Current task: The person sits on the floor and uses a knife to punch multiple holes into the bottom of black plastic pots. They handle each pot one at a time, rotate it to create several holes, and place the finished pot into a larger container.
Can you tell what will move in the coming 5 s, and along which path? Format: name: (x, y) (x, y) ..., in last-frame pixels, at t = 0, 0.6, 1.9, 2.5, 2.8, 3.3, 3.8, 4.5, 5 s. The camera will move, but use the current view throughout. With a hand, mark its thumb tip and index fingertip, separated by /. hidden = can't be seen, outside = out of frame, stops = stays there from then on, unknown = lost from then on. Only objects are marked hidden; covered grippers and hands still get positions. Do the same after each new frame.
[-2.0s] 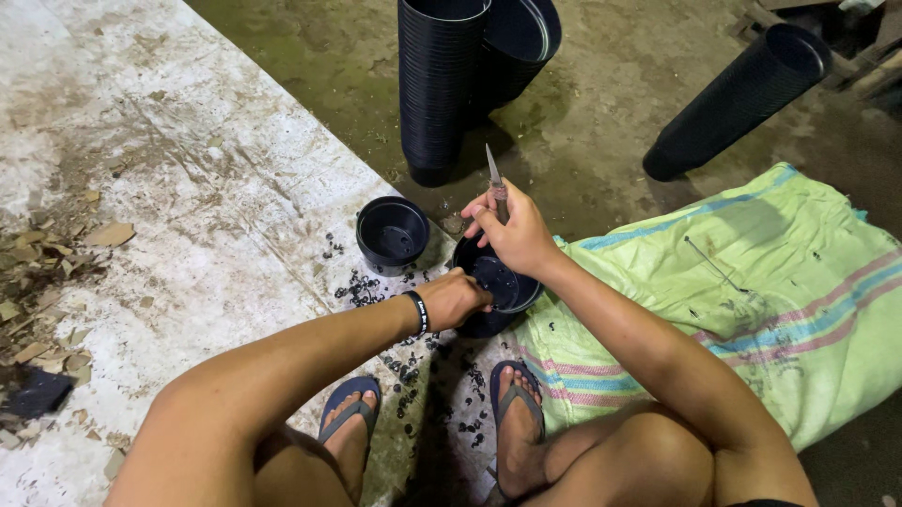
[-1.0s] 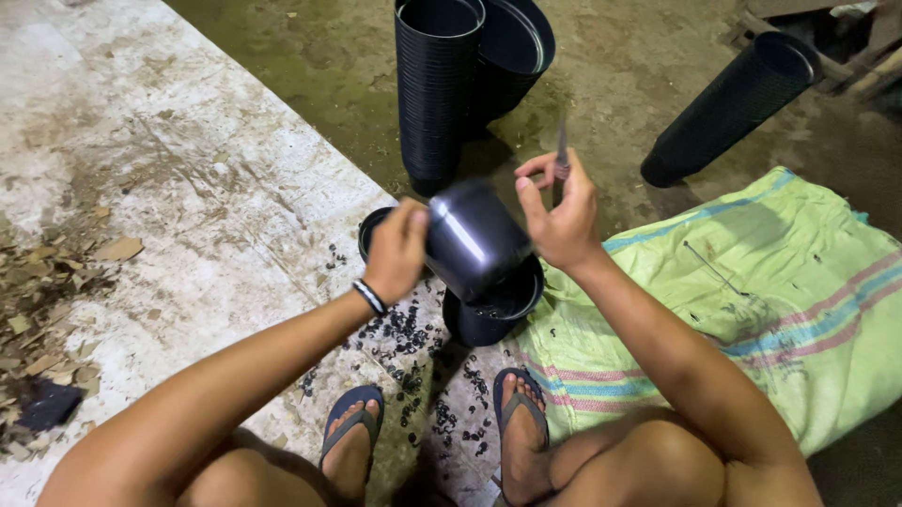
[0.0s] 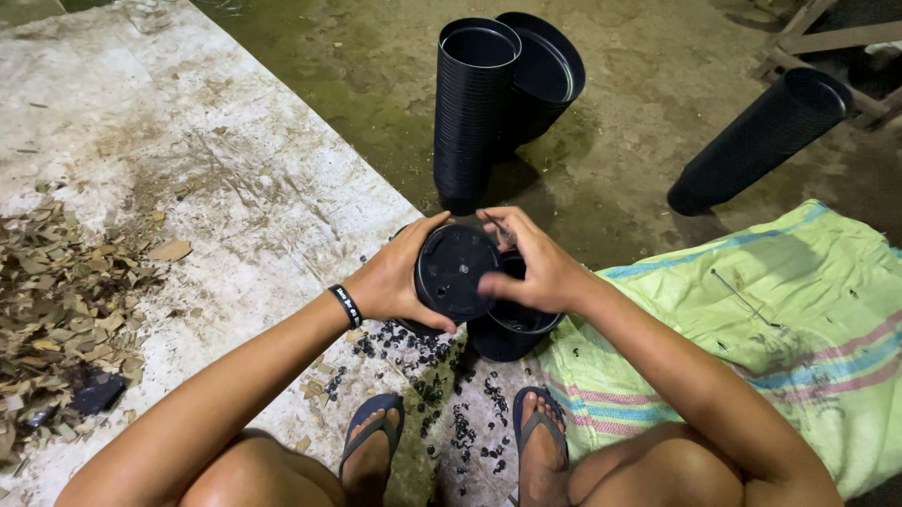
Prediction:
small knife: (500, 232) (502, 235) (483, 241) (479, 255) (481, 243) (478, 255) (479, 245) (477, 245) (492, 248)
black plastic pot: (451, 273) (446, 274) (427, 269) (416, 254) (411, 248) (407, 239) (407, 241) (408, 239) (420, 254)
left hand: (450, 332)/(446, 211) (446, 328)/(443, 218) (444, 323)/(447, 224) (420, 321)/(459, 244) (424, 316)/(444, 225) (427, 296)/(441, 226) (429, 303)/(439, 220) (427, 301)/(442, 222) (431, 305)/(406, 203)
right hand: (479, 287)/(483, 214) (505, 236)/(517, 246) (483, 249)/(510, 249) (483, 256)/(500, 289) (481, 251)/(488, 247) (482, 249)/(475, 271) (479, 258)/(480, 237) (483, 237)/(477, 262) (500, 260)/(499, 250)

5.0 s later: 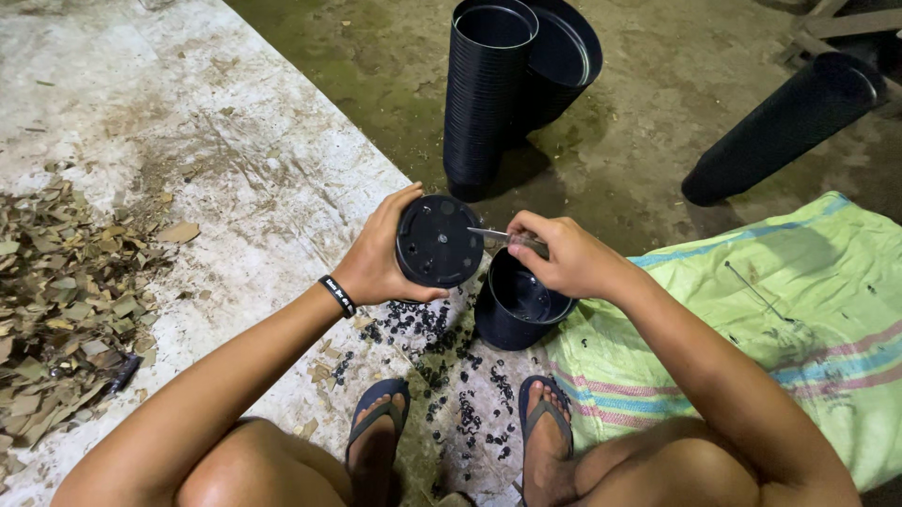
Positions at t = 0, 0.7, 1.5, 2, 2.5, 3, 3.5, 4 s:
small knife: (507, 238) (490, 260) (487, 246) (488, 238) (478, 252) (484, 251) (486, 253) (502, 252)
black plastic pot: (434, 242) (436, 243) (422, 217) (413, 210) (410, 207) (421, 214) (425, 216) (414, 212)
left hand: (443, 294)/(421, 189) (444, 293)/(425, 191) (444, 283)/(460, 201) (440, 271)/(428, 175) (443, 271)/(440, 189) (451, 262)/(449, 195) (447, 259)/(451, 212) (444, 268)/(411, 177)
right hand: (515, 251)/(514, 241) (497, 270)/(511, 263) (490, 257)/(503, 267) (491, 244)/(496, 245) (485, 250)/(479, 267) (484, 262)/(500, 268) (494, 253)/(498, 279) (511, 246)/(502, 278)

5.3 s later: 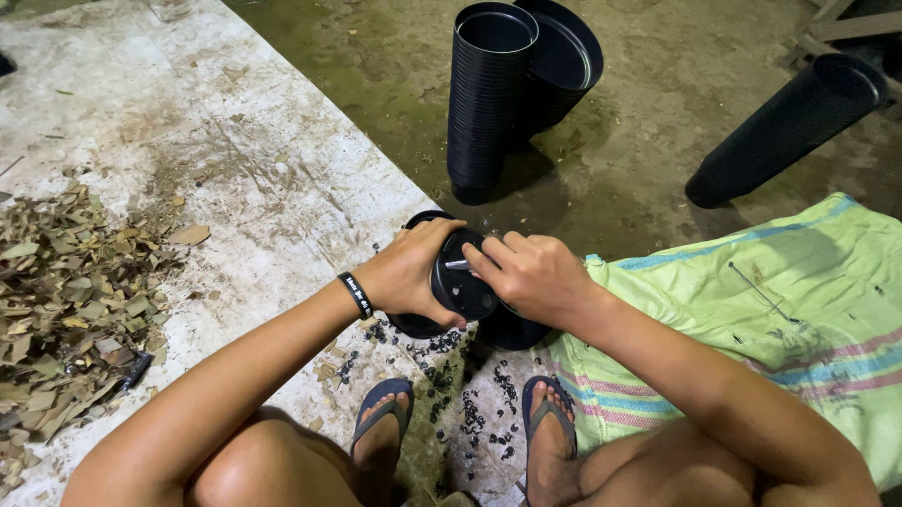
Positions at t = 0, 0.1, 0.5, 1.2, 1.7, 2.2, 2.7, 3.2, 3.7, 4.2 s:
small knife: (464, 265) (464, 265) (465, 267) (465, 264) (465, 275) (463, 271) (528, 229) (536, 222) (549, 216) (553, 214)
black plastic pot: (444, 275) (445, 273) (423, 235) (421, 219) (420, 199) (418, 194) (426, 233) (435, 224) (427, 209) (466, 236)
left hand: (458, 323)/(464, 222) (458, 320)/(463, 221) (434, 300)/(462, 212) (449, 276)/(454, 192) (441, 238)/(453, 198) (440, 241)/(449, 195) (443, 284)/(412, 176) (458, 275)/(426, 179) (471, 235)/(474, 213) (507, 316)/(520, 290)
right hand: (490, 275)/(470, 246) (486, 271)/(473, 244) (470, 275)/(486, 277) (470, 270)/(465, 255) (467, 265)/(454, 285) (470, 260)/(461, 287) (529, 215)/(529, 240) (518, 232)/(513, 233) (527, 230)/(521, 229) (531, 224)/(532, 227)

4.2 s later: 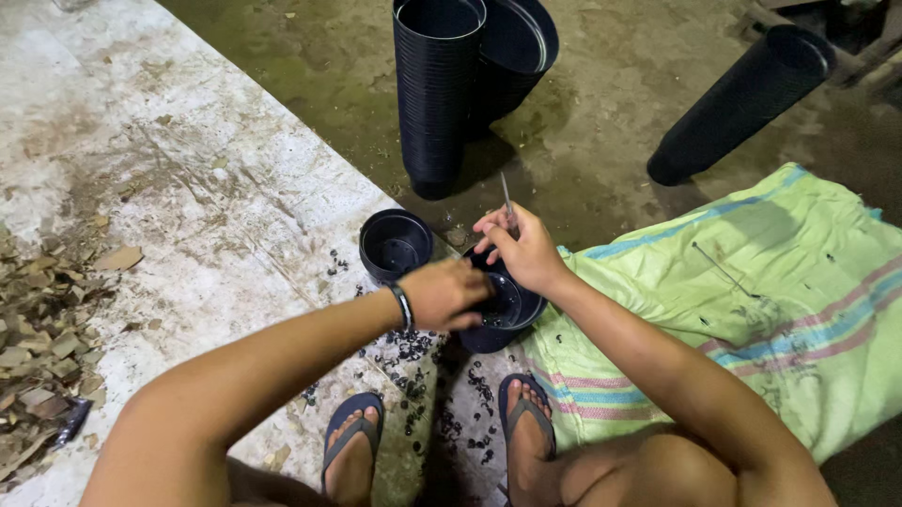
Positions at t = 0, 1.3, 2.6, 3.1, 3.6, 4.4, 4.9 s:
small knife: (510, 213) (507, 207) (502, 204) (475, 246) (481, 231) (478, 239) (465, 248)
black plastic pot: (502, 293) (500, 291) (440, 226) (434, 284) (414, 277) (416, 287) (420, 292)
left hand: (471, 321)/(482, 292) (485, 332)/(470, 329) (378, 222)/(390, 229) (431, 344)/(414, 213) (423, 325)/(399, 211) (421, 334)/(408, 220) (422, 337)/(412, 225)
right hand: (488, 225)/(490, 227) (487, 221)/(488, 225) (455, 267)/(489, 177) (459, 330)/(449, 216) (482, 243)/(492, 240) (480, 238)/(490, 239) (470, 256)/(493, 250)

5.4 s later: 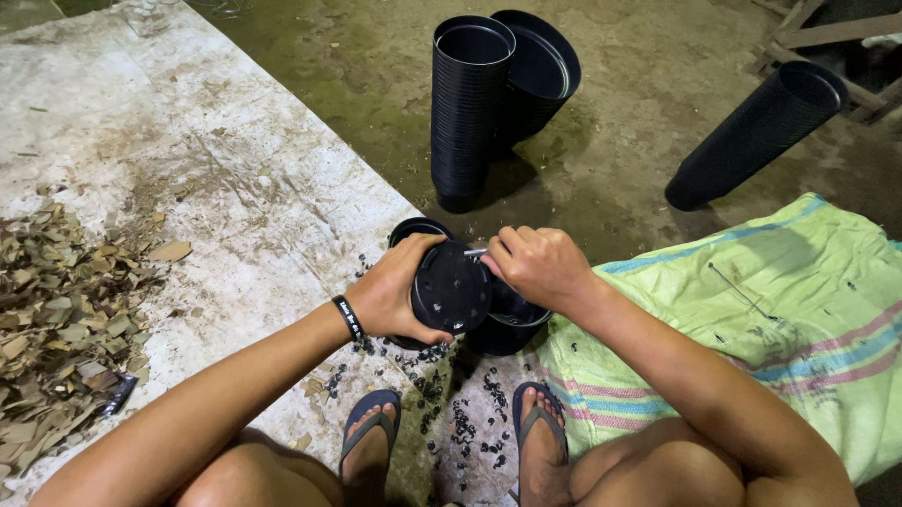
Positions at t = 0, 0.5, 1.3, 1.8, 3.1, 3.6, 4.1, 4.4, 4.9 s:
small knife: (483, 252) (477, 243) (479, 238) (487, 244) (473, 238) (473, 241) (467, 247) (470, 243) (503, 236)
black plastic pot: (444, 290) (416, 264) (420, 266) (420, 267) (402, 239) (404, 236) (402, 242) (406, 239) (414, 256)
left hand: (448, 337)/(444, 236) (433, 319)/(446, 229) (438, 319)/(425, 219) (435, 322)/(435, 226) (424, 297)/(444, 219) (429, 291)/(438, 221) (424, 282)/(437, 226) (424, 272)/(440, 230) (427, 305)/(398, 202)
right hand: (485, 262)/(503, 252) (476, 251)/(501, 258) (506, 263)/(487, 232) (510, 256)/(470, 233) (482, 243)/(469, 228) (473, 243)/(467, 249) (480, 259)/(488, 252) (478, 248)/(480, 262) (510, 233)/(502, 257)

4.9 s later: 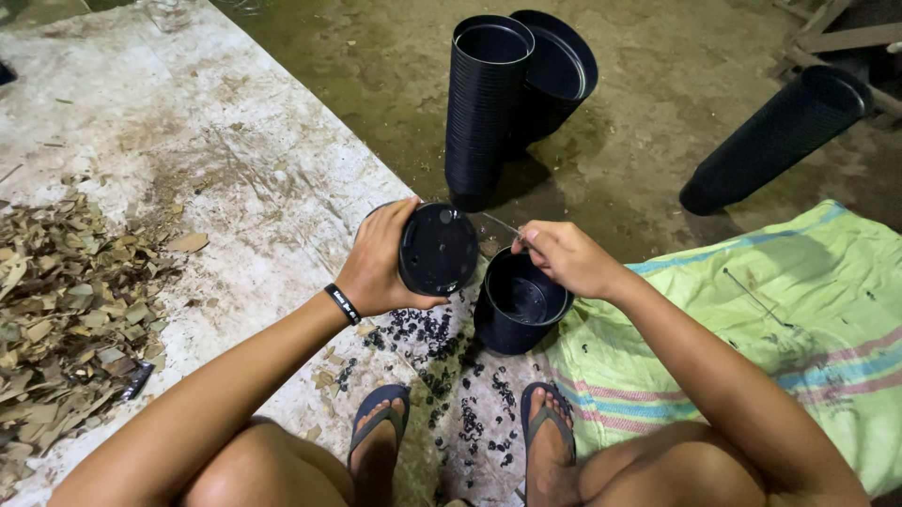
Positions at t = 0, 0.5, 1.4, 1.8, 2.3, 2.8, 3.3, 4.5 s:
small knife: (517, 232) (505, 255) (476, 257) (478, 255) (492, 253) (478, 256) (480, 253) (501, 246)
black plastic pot: (428, 251) (431, 248) (422, 242) (414, 225) (407, 220) (410, 214) (417, 214) (405, 217)
left hand: (441, 300)/(414, 196) (440, 298)/(415, 197) (450, 284)/(422, 190) (439, 290)/(453, 207) (441, 281)/(424, 191) (439, 271)/(438, 202) (435, 244)/(448, 205) (430, 263)/(376, 171)
right hand: (524, 230)/(516, 253) (510, 264)/(514, 256) (483, 266)/(494, 241) (477, 258)/(490, 276) (487, 254)/(491, 252) (482, 254)/(478, 270) (482, 261)/(494, 267) (512, 240)/(504, 270)

